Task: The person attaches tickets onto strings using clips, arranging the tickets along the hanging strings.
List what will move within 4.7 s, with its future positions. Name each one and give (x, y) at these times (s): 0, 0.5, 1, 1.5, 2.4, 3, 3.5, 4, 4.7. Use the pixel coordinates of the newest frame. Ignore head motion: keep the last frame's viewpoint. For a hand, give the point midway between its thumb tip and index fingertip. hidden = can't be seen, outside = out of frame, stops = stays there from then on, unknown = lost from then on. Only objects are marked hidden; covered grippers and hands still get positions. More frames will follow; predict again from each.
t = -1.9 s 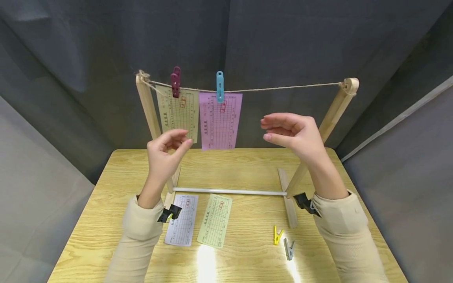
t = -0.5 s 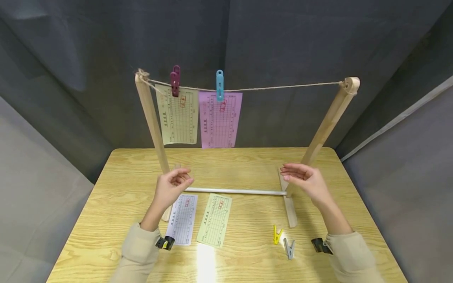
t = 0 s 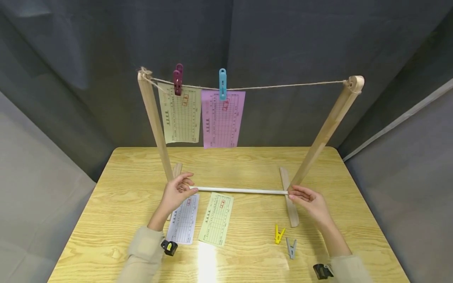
pale green paper ticket: (216, 219) (216, 219) (216, 219) (216, 219) (216, 219) (216, 219) (219, 218) (220, 215) (222, 211)
yellow plastic clip: (279, 235) (279, 235) (279, 235) (277, 235) (277, 234) (278, 232) (278, 227) (281, 223) (280, 218)
left hand: (203, 181) (207, 185) (213, 190) (216, 192) (221, 195) (221, 200) (221, 200) (225, 195) (226, 195)
right hand: (296, 190) (294, 204) (287, 215) (279, 215) (278, 226) (279, 221) (279, 216) (283, 211) (285, 206)

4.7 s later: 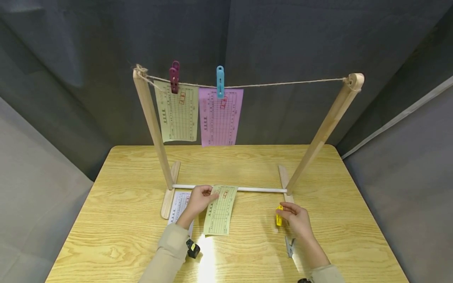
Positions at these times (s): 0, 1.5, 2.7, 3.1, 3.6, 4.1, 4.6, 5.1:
pale green paper ticket: (221, 210) (224, 198) (224, 186) (224, 180) (229, 164) (237, 155) (248, 143) (256, 132)
yellow plastic clip: (279, 216) (288, 198) (293, 182) (294, 172) (297, 159) (302, 145) (307, 125) (301, 96)
left hand: (225, 193) (227, 183) (223, 172) (224, 164) (226, 150) (232, 141) (242, 127) (251, 117)
right hand: (284, 204) (293, 186) (298, 171) (299, 164) (303, 151) (308, 136) (315, 115) (311, 86)

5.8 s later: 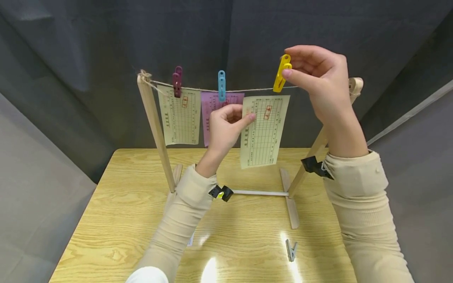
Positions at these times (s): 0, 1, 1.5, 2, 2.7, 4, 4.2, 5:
pale green paper ticket: (263, 131) (261, 128) (262, 127) (262, 128) (261, 127) (257, 123) stops
yellow plastic clip: (282, 74) (270, 75) (268, 84) stops
left hand: (258, 115) (256, 110) (257, 110) (257, 109) (256, 109) (249, 122) (248, 131) (236, 158)
right hand: (289, 66) (278, 62) (275, 74) (276, 77) (275, 76) (296, 94) (297, 96) (302, 122)

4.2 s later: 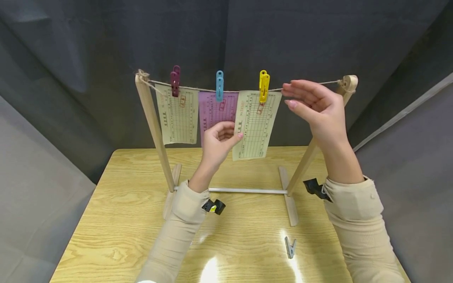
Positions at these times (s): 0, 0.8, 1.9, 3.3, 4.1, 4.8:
left hand: (246, 130) (234, 157) (209, 187) (187, 199) stops
right hand: (294, 95) (299, 120) (296, 179) (300, 237) (294, 241) (294, 241)

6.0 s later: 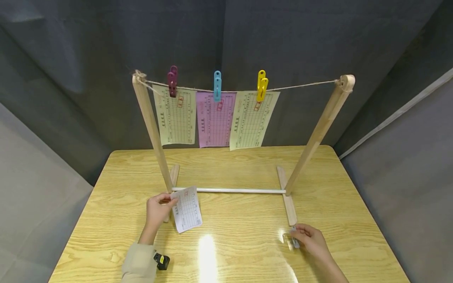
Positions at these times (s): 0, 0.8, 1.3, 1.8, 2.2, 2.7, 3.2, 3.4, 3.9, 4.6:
white paper ticket: (187, 210) (190, 204) (200, 203) (208, 203) (215, 199) (223, 196) (243, 192) (248, 191) (261, 178) (274, 160)
gray plastic clip: (294, 238) (300, 221) (301, 210) (302, 201) (308, 189) (312, 178) (329, 161) (334, 155) (343, 137) (350, 101)
left hand: (184, 197) (189, 192) (198, 191) (207, 190) (215, 187) (222, 184) (239, 179) (243, 178) (255, 165) (268, 143)
right hand: (297, 226) (303, 209) (306, 199) (309, 192) (316, 180) (319, 171) (336, 155) (341, 150) (352, 130) (360, 95)

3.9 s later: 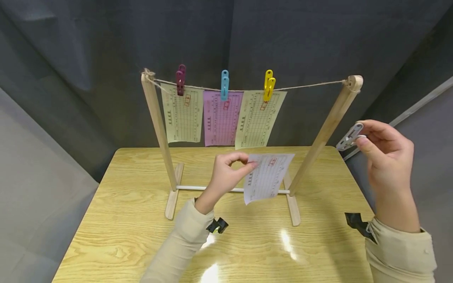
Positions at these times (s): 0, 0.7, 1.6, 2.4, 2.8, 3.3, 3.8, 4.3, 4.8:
white paper ticket: (267, 177) (280, 160) (294, 145) (302, 132) (304, 128) (304, 124) (302, 122) (303, 121) hidden
gray plastic clip: (350, 137) (359, 101) (345, 74) (330, 68) (325, 72) (323, 74) (319, 81) (316, 79) hidden
left hand: (260, 164) (274, 142) (286, 127) (296, 113) (296, 110) (297, 107) stops
right hand: (360, 131) (368, 95) (355, 69) (341, 59) (338, 59) (334, 61) (329, 69) (325, 71) unknown

